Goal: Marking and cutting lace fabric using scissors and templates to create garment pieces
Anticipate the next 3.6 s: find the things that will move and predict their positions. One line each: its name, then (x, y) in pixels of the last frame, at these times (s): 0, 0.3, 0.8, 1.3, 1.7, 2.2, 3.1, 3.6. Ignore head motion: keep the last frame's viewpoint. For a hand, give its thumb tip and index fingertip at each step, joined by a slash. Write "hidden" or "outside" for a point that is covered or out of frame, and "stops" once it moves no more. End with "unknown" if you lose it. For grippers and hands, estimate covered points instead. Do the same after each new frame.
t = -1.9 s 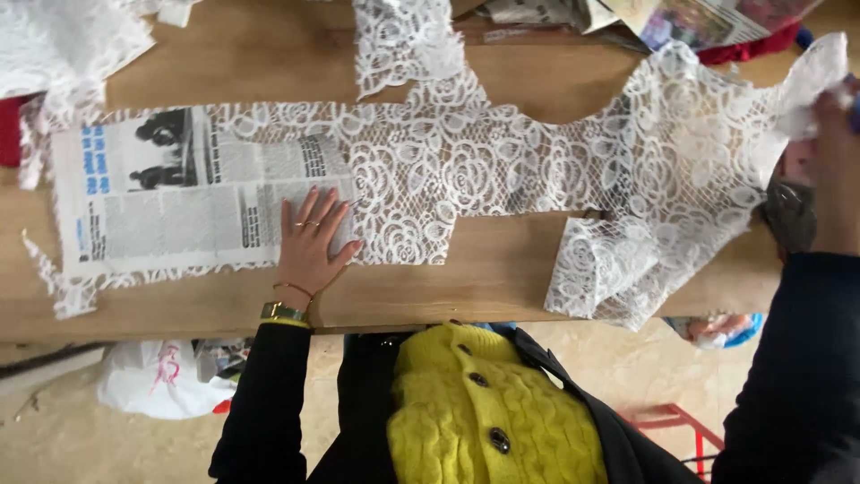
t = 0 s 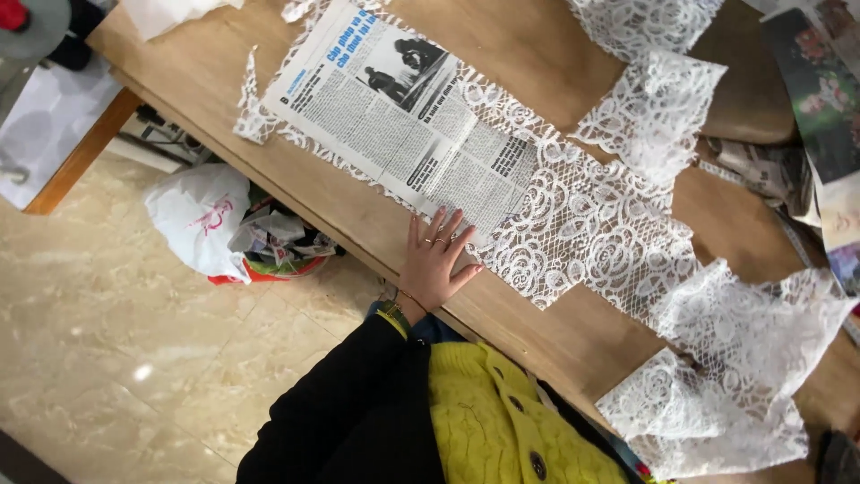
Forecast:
clear ruler with red markings: hidden (660, 250) (455, 181) (423, 165) (427, 167) (425, 167) (435, 171) (437, 168)
blue marking pen: hidden (695, 269) (494, 204) (556, 258) (562, 277) (563, 284) (570, 285) (521, 308)
left hand: (483, 265)/(476, 226) (479, 267)/(471, 230) (483, 277)/(473, 233) (473, 287)/(476, 251) (470, 289)/(475, 256) (469, 290)/(477, 259) (467, 288)/(476, 259) (431, 274)/(443, 270)
right hand: (791, 304)/(810, 284) (582, 263)/(606, 238) (471, 211)/(487, 190) (539, 255)/(556, 241) (541, 272)/(564, 260) (542, 280)/(576, 264) (551, 270)/(583, 263) (504, 306)/(527, 293)

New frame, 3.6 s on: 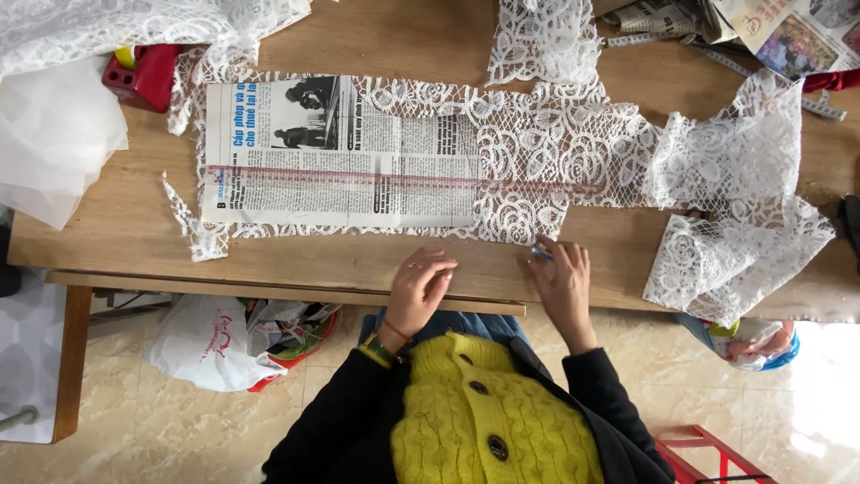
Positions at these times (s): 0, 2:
blue marking pen: (542, 254) (619, 83)
right hand: (527, 261)/(539, 238) (632, 99)/(630, 83)

